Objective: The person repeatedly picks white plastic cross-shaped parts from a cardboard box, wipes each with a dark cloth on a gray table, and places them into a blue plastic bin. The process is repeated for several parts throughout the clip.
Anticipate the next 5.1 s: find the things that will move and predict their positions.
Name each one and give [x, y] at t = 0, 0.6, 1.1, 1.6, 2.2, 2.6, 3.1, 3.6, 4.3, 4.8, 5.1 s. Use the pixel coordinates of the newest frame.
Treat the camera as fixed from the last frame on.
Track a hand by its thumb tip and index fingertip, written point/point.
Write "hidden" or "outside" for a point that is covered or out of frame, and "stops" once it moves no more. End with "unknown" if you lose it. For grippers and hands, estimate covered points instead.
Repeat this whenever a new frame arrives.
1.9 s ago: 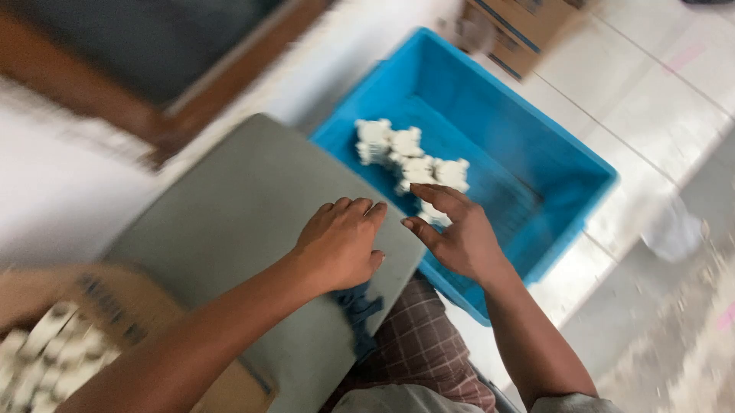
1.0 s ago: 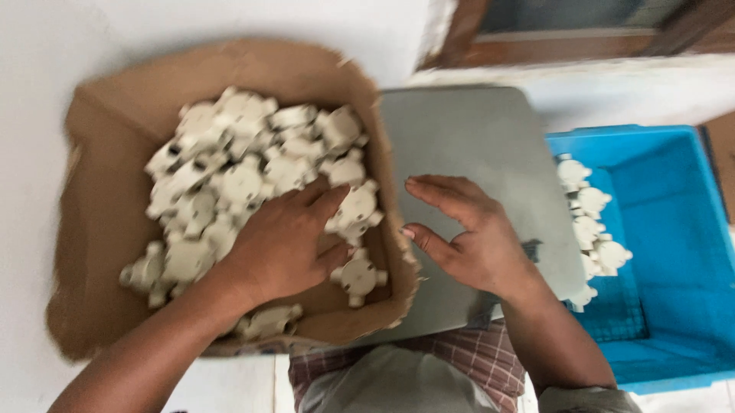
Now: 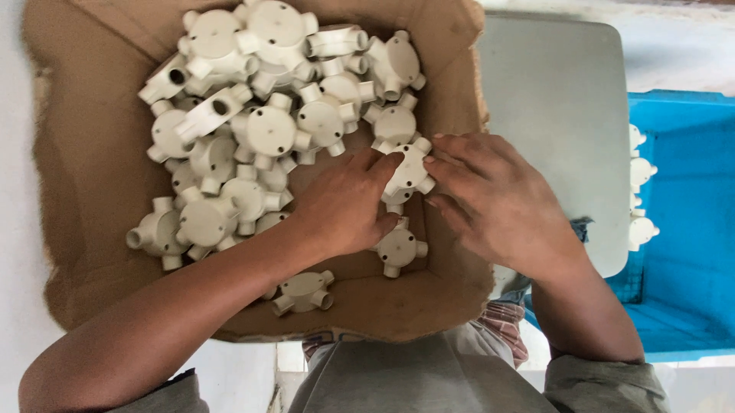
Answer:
white cross-shaped plastic junction box: [407, 168] [396, 168] [404, 168] [529, 216] [559, 269] [506, 245] [508, 242] [504, 237] [502, 235] [506, 230] [501, 235]
dark blue cloth: [578, 231] [578, 231] [578, 231] [578, 231] [578, 231] [578, 231] [581, 266] [533, 262] [581, 253] [547, 244] [536, 249]
left hand: [395, 222]/[398, 161] [378, 202]/[381, 138] [397, 209]/[387, 133] [544, 292]/[581, 208] [605, 333]/[604, 282] [526, 287]/[531, 239] [528, 278]/[532, 233] [515, 275]/[525, 232] [525, 270]/[524, 228] [523, 268]/[524, 229] [524, 263]/[533, 223]
right hand: [432, 197]/[428, 164] [423, 178]/[415, 145] [420, 201]/[422, 142] [562, 305]/[641, 236] [590, 333]/[643, 293] [579, 268]/[611, 247] [585, 273]/[596, 257] [529, 268]/[532, 250] [581, 248]/[589, 240] [541, 239]/[551, 233] [526, 259]/[537, 242]

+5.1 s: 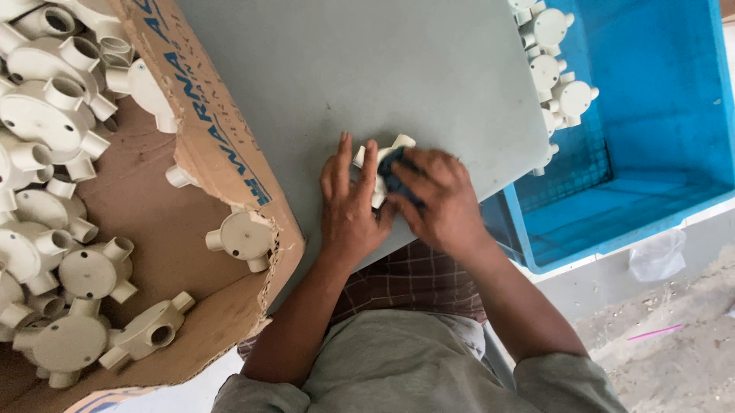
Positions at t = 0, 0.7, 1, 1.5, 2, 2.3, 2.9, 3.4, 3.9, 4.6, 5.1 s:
dark blue cloth: [399, 176] [411, 189] [406, 174] [398, 190] [387, 172] [395, 179] [411, 172] [430, 188] [434, 185] [433, 177] [440, 190]
left hand: [399, 197]/[369, 145] [402, 207]/[367, 157] [411, 211]/[369, 155] [406, 208]/[372, 153] [401, 205]/[367, 160] [400, 207]/[366, 160] [411, 197]/[368, 158] [388, 200]/[365, 150] [389, 199]/[359, 152] [395, 202]/[362, 151] [386, 191]/[362, 155]
right hand: [391, 192]/[391, 167] [389, 205]/[394, 186] [393, 174]/[399, 159] [390, 197]/[391, 180] [383, 179]/[381, 153] [375, 202]/[366, 183] [398, 192]/[400, 166] [406, 211]/[403, 200] [415, 200]/[417, 193] [414, 197]/[424, 170] [420, 213]/[423, 194]

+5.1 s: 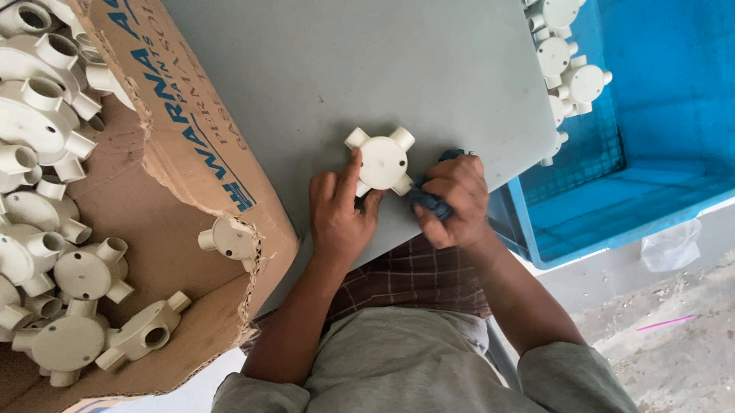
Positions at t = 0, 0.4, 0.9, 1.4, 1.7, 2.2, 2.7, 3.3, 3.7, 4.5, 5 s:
white cross-shaped plastic junction box: [380, 162] [376, 160] [376, 166] [374, 164] [371, 165] [367, 160] [367, 168] [368, 171] [366, 170] [369, 158] [365, 157]
dark blue cloth: [434, 193] [433, 196] [423, 182] [424, 179] [422, 172] [415, 195] [411, 196] [414, 186] [433, 177] [415, 192] [416, 194]
left hand: [384, 188]/[357, 151] [382, 185]/[353, 152] [383, 195]/[364, 180] [393, 213]/[368, 157] [381, 200]/[364, 157] [381, 195]/[358, 152] [373, 187]/[359, 168] [378, 196]/[365, 168] [386, 200]/[361, 167] [376, 198]/[364, 163] [375, 194]/[359, 161]
right hand: [417, 212]/[421, 192] [417, 219]/[418, 202] [398, 195]/[400, 185] [411, 192]/[421, 168] [407, 172]/[414, 163] [400, 204]/[399, 196] [394, 213]/[391, 199] [392, 203]/[395, 189] [418, 178]/[422, 171] [398, 196]/[394, 185] [395, 202]/[390, 193]

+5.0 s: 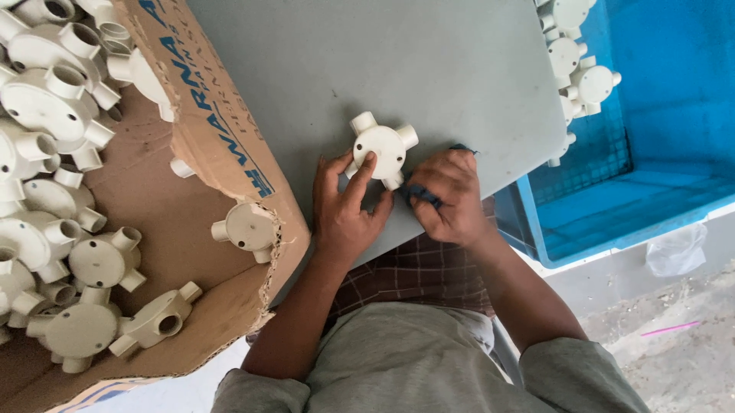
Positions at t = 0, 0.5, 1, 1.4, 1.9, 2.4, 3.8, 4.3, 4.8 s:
white cross-shaped plastic junction box: [379, 151] [378, 155] [403, 164] [395, 164] [400, 172] [402, 171] [418, 175] [611, 165] outside
dark blue cloth: [430, 188] [420, 177] [449, 177] [422, 177] [426, 172] [452, 162] [432, 135] stops
left hand: [388, 189]/[374, 155] [381, 175]/[379, 159] [384, 197]/[378, 170] [369, 171]/[363, 140] [399, 197]/[383, 156] [391, 194]/[375, 157] [405, 202]/[386, 164] [584, 222]/[599, 132] [713, 197]/outside
right hand: [409, 195]/[404, 187] [402, 194]/[397, 186] [437, 199]/[471, 161] [408, 189]/[409, 158] [413, 182]/[405, 157] [412, 201]/[395, 187] [441, 194]/[460, 137] [601, 217]/[699, 146] outside

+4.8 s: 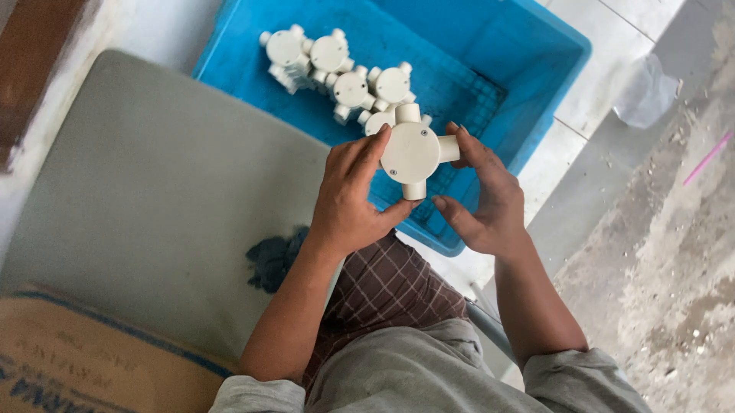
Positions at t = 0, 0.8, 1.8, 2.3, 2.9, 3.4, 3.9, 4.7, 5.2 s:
white cross-shaped plastic junction box: [410, 153] [441, 121] [421, 135] [420, 135] [420, 132] [422, 129] [418, 135] stops
left hand: [415, 200]/[387, 128] [431, 162]/[442, 114] [416, 169]/[423, 146] [416, 168]/[422, 145] [412, 169]/[421, 144] [417, 167]/[423, 137] [424, 170]/[426, 149] [188, 315]/[155, 235] outside
right hand: [434, 196]/[462, 130] [469, 126]/[473, 119] [440, 144]/[442, 141] [440, 143]/[443, 140] [447, 128]/[453, 128] [448, 121]/[451, 121] [448, 121]/[453, 120] [197, 220]/[178, 195] outside

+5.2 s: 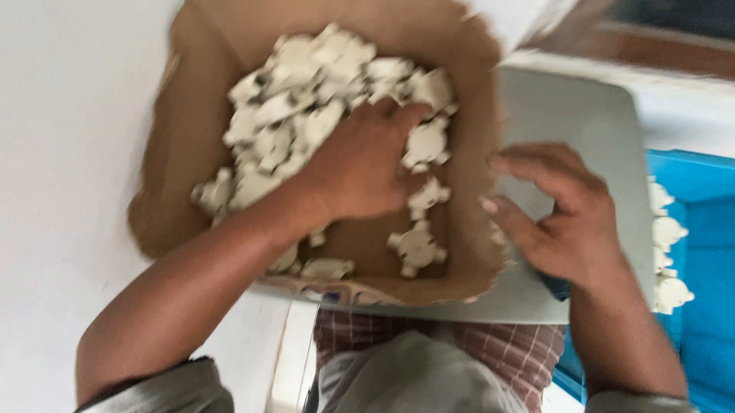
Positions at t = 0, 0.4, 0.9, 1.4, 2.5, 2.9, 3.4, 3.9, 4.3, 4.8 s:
white cross-shaped plastic junction box: hidden hidden [243, 189] [233, 185] [394, 221] [559, 283] [594, 314] [542, 284] [526, 282] [525, 270]
left hand: [431, 176]/[430, 107] [292, 193]/[279, 156] [234, 223]/[222, 187] [213, 227]/[200, 184] [361, 258]/[361, 187] [536, 270]/[537, 257] [585, 310]/[575, 303] [536, 319]/[542, 311] [524, 314]/[528, 259] [522, 302]/[525, 244]
right hand: [484, 198]/[492, 164] [333, 194]/[318, 158] [265, 203]/[244, 171] [267, 185]/[253, 172] [437, 232]/[434, 202] [591, 300]/[604, 273] [616, 320]/[616, 301] [565, 296]/[568, 281] [562, 295]/[562, 275] [574, 288]/[588, 260]

